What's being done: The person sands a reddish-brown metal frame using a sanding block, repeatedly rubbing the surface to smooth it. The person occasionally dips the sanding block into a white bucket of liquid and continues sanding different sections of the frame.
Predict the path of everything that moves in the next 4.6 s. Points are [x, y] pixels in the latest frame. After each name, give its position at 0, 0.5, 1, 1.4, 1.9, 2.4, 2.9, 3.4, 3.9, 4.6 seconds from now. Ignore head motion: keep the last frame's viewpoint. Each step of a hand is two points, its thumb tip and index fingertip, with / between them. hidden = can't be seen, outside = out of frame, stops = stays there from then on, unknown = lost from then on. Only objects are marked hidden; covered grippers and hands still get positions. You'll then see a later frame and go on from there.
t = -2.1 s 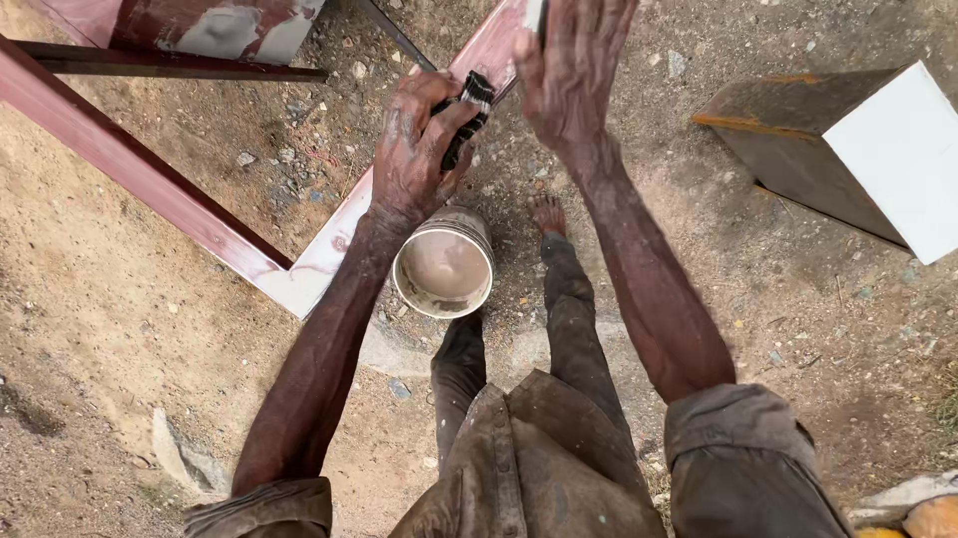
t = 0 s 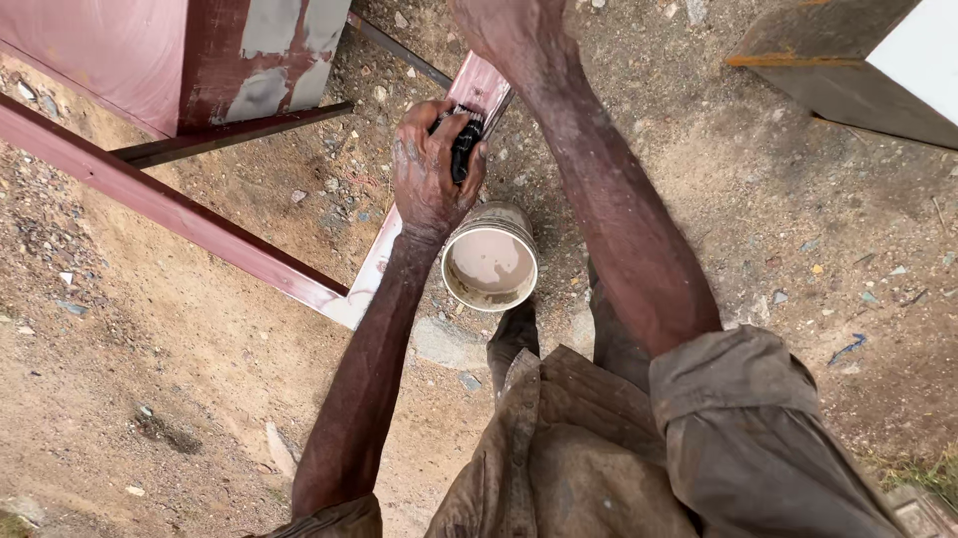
dark sanding block: hidden hidden hidden [545, 9] outside outside outside [554, 1] [548, 22] outside
black patterned rag: [463, 139] [477, 129] [487, 115] [489, 111] [490, 114] [492, 110] [496, 102] [495, 96] [499, 92] [495, 86]
left hand: [479, 142]/[462, 113] [490, 128]/[468, 100] [497, 113]/[474, 81] [504, 110]/[481, 75] [504, 116]/[481, 80] [505, 113]/[487, 78] [504, 110]/[481, 67] [509, 100]/[486, 65] [507, 92]/[480, 55] [508, 89]/[483, 58]

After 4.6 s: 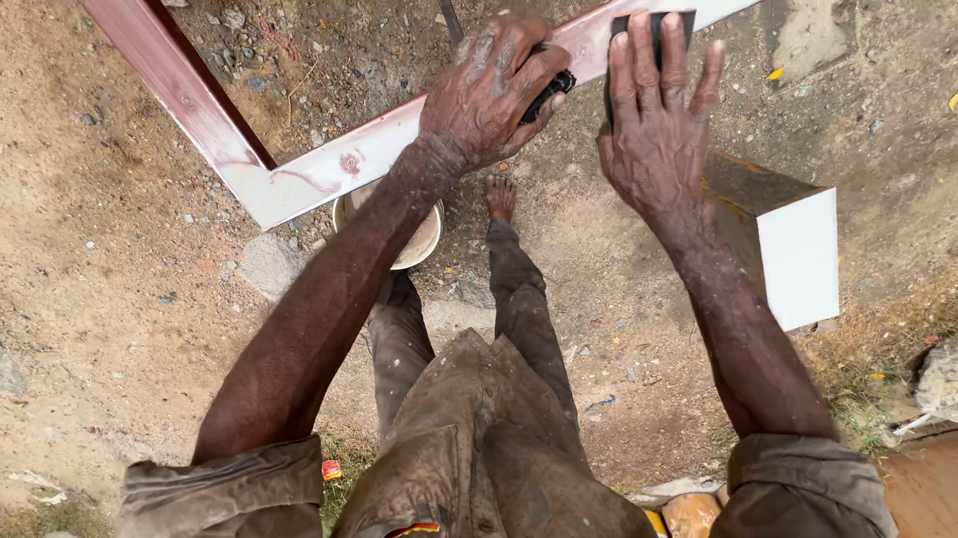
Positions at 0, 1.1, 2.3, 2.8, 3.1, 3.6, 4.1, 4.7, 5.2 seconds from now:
dark sanding block: [650, 52] outside outside outside outside [621, 59] outside outside outside
black patterned rag: [549, 90] [568, 76] [574, 80] [574, 76] [569, 83] [572, 91] [566, 87] [569, 89] [569, 76]
left hand: [554, 99]/[559, 59] [563, 92]/[579, 51] [569, 103]/[584, 51] [563, 103]/[581, 49] [567, 110]/[590, 50] [577, 114]/[584, 57] [573, 105]/[579, 54] [576, 113]/[583, 58] [580, 96]/[586, 44]
right hand: [630, 102]/[649, 20] [741, 48]/outside [800, 36]/outside [674, 8]/outside [667, 8]/outside [589, 70]/outside outside outside outside

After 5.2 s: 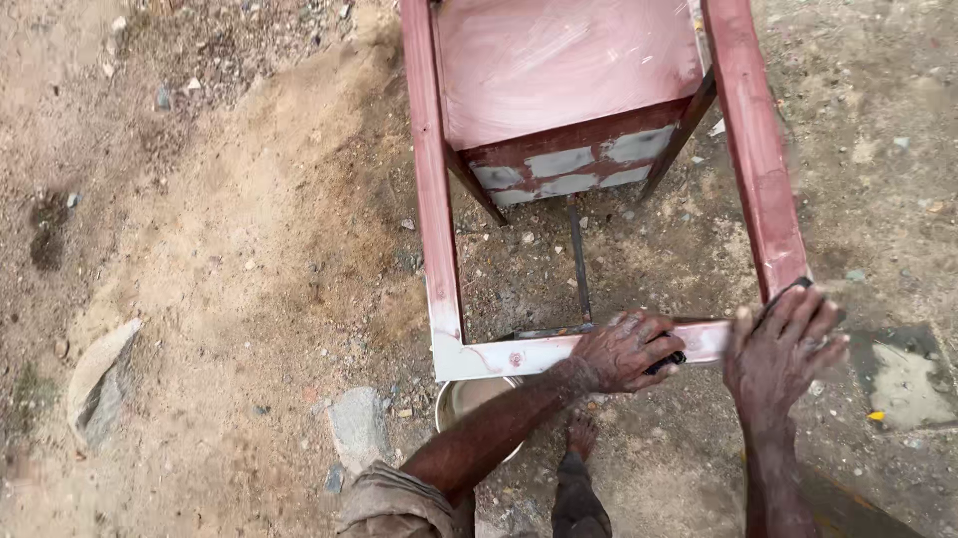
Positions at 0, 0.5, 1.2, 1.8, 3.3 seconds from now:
dark sanding block: [793, 308] [696, 354] [690, 376] [749, 374] hidden
black patterned rag: [668, 359] [656, 360] stops
left hand: [674, 374]/[683, 344] [667, 374]/[670, 339] [665, 381]/[675, 351] [658, 378]/[666, 353] [656, 372]/[666, 347]
right hand: [745, 313]/[798, 293] [667, 367]/[700, 326] [677, 375]/[730, 343] [703, 376]/[758, 349] [743, 345]/[777, 339]

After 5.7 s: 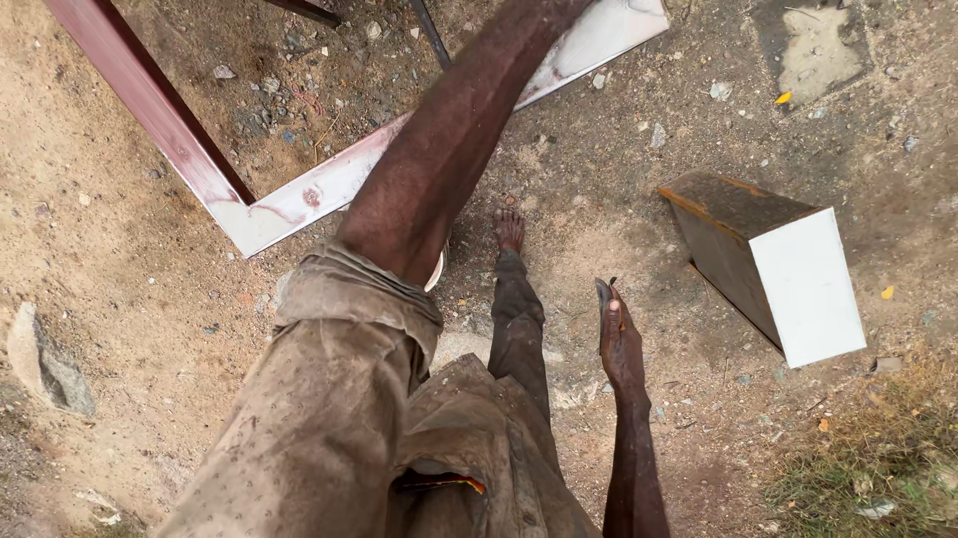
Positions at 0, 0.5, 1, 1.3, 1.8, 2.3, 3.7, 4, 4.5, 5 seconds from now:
dark sanding block: [605, 302] [605, 315] [592, 317] [587, 320] [578, 313] [569, 347] [445, 317] [425, 336] [346, 381] [275, 389]
black patterned rag: hidden hidden [668, 53] [626, 58] [475, 130] [352, 241] [392, 365] [383, 377] [324, 414] [271, 429]
right hand: [614, 301]/[614, 288] [616, 316]/[609, 300] [602, 310]/[599, 295] [596, 308]/[597, 297] [589, 305]/[586, 291] [587, 331]/[575, 321] [451, 315]/[442, 289] [426, 337]/[421, 312] [330, 397]/[337, 364] [355, 367]/[363, 351]

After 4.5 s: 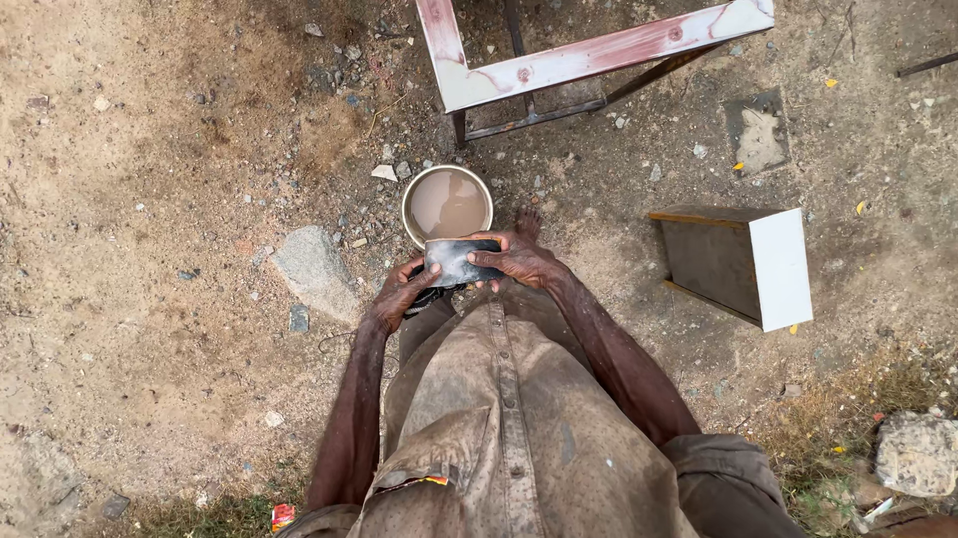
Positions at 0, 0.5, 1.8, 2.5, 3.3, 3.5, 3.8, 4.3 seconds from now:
dark sanding block: [463, 262] [348, 290] [344, 448] [289, 382] [145, 262] [126, 200] [73, 100] outside
black patterned rag: [424, 297] [334, 329] hidden [284, 410] [127, 289] [106, 228] [45, 127] [3, 0]
white bucket: [448, 208] [448, 208] [464, 209] [454, 207] [389, 151] [358, 99] [318, 11] outside
left hand: [436, 268]/[441, 263] [332, 300]/[339, 302] [334, 438]/[343, 449] [274, 377]/[283, 384] [123, 260]/[139, 271] [104, 195]/[123, 213] [45, 92]/[66, 111] outside
right hand: [469, 257]/[459, 245] [447, 269]/[447, 263] [410, 197]/[419, 172] [432, 207]/[438, 227] [367, 121]/[370, 141] [326, 60]/[331, 83] outside outside

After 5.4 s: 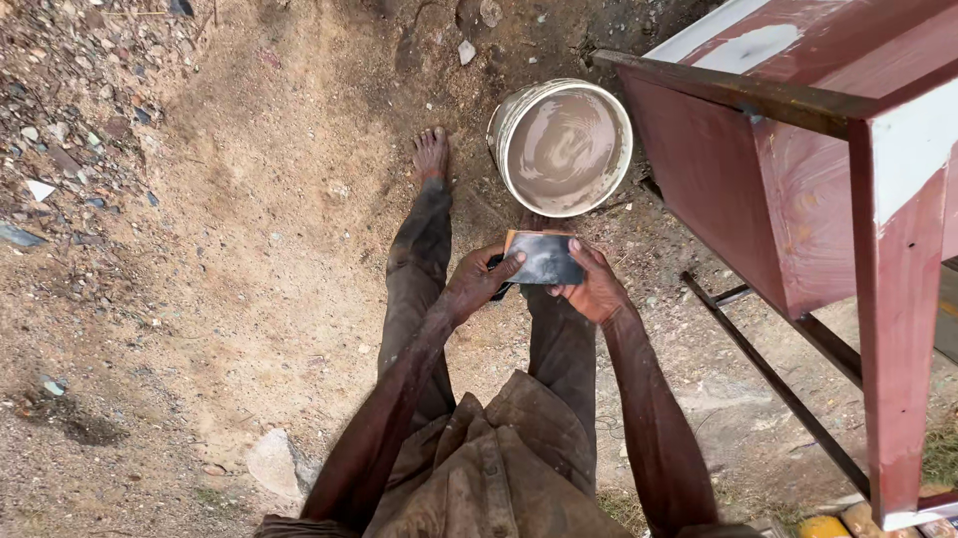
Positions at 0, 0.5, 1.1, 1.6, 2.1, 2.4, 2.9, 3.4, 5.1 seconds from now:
dark sanding block: [543, 259] [586, 188] [573, 168] [588, 233] [646, 288] [627, 314] [663, 293] [849, 153] hidden
black patterned rag: [498, 279] [555, 170] [556, 149] [931, 289] [910, 56] [823, 84] [551, 96] [858, 218] [540, 225]
left hand: [520, 260]/[525, 259] [579, 168]/[563, 158] [585, 142]/[580, 127] [861, 320]/[932, 310] [902, 84]/[956, 24] [853, 91]/[847, 16] [630, 20]/[617, 32] [917, 226]/[950, 178] [560, 234]/[551, 215]
right hand: [573, 235]/[550, 234] [578, 172]/[598, 171] [559, 150]/[564, 147] [604, 228]/[597, 215] [662, 279]/[672, 260] [643, 305]/[646, 299] [727, 314]/[718, 264] [769, 172]/[876, 162] [829, 159]/[852, 116]

